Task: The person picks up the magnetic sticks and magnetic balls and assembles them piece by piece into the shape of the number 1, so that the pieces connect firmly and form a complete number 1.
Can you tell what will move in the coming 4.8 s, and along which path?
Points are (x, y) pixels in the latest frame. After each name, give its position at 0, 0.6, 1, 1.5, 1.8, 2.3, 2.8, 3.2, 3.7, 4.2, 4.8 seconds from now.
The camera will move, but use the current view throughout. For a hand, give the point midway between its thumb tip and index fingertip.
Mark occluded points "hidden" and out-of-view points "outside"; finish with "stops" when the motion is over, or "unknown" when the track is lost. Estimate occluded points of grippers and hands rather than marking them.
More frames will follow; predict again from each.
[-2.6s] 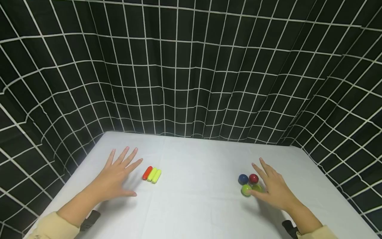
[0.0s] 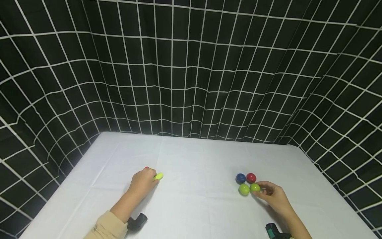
yellow magnetic stick: (158, 177) (174, 176) (186, 178) (192, 180) (197, 183) (199, 189) stops
green magnetic ball: (255, 189) (255, 190) (255, 190) (255, 190) (256, 191) (256, 191) (256, 191) (258, 185) (252, 181) (238, 174) (213, 166)
left hand: (160, 182) (179, 178) (189, 179) (195, 181) (200, 184) (203, 189) stops
right hand: (258, 189) (258, 189) (258, 187) (259, 190) (259, 190) (260, 190) (260, 190) (262, 185) (257, 180) (242, 174) (217, 167)

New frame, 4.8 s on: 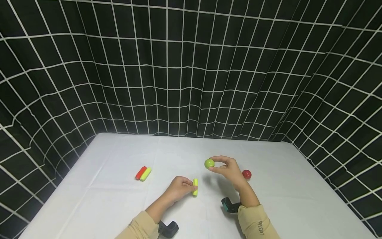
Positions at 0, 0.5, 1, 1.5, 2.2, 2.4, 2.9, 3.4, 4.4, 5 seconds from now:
green magnetic ball: (209, 164) (200, 163) (196, 168) (195, 170) stops
right hand: (213, 164) (203, 163) (199, 167) (198, 170) (198, 172) (197, 172) (200, 168) (209, 173) (234, 177) (246, 178)

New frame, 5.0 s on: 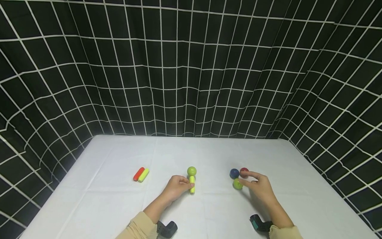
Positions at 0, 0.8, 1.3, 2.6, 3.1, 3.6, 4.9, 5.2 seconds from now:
green magnetic ball: (238, 185) (238, 184) (237, 185) (222, 190) (211, 193) (203, 195) (193, 196) (193, 195)
right hand: (244, 176) (243, 182) (242, 185) (225, 189) (215, 193) (205, 196) (196, 197) (196, 195)

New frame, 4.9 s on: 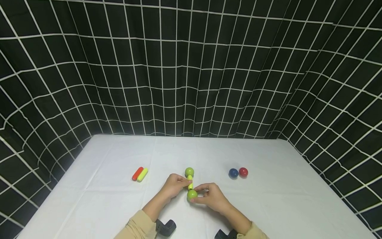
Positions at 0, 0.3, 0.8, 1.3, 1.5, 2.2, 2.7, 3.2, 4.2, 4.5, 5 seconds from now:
left hand: (194, 184) (194, 184) (194, 184) (194, 184) (194, 184) (186, 177) (168, 171) (146, 171) (148, 174) stops

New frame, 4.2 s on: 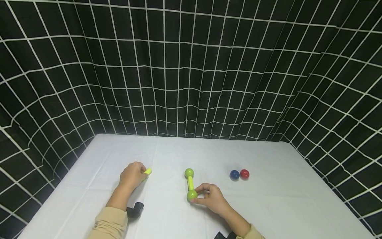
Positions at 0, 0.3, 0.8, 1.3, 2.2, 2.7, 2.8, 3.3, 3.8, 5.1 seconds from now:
yellow magnetic stick: (190, 183) (190, 183) (191, 183) (188, 180) (187, 176) stops
yellow magnetic stick: (146, 173) (147, 173) (148, 173) (155, 171) (167, 179) (168, 181) (169, 183) (173, 190) (176, 193) (179, 194)
green magnetic ball: (189, 173) (189, 173) (189, 173) (187, 171) (187, 167) stops
green magnetic ball: (192, 195) (192, 195) (191, 195) (188, 192) (187, 187) (186, 185) stops
left hand: (149, 174) (150, 175) (151, 175) (159, 171) (171, 179) (173, 182) (174, 182) (179, 189) (181, 192) (183, 194)
right hand: (196, 197) (196, 197) (195, 195) (192, 193) (191, 187) stops

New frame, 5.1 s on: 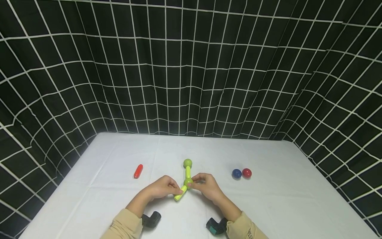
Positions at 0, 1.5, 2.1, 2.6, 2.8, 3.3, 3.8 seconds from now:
yellow magnetic stick: (180, 193) (186, 196) stops
left hand: (185, 193) (191, 195) stops

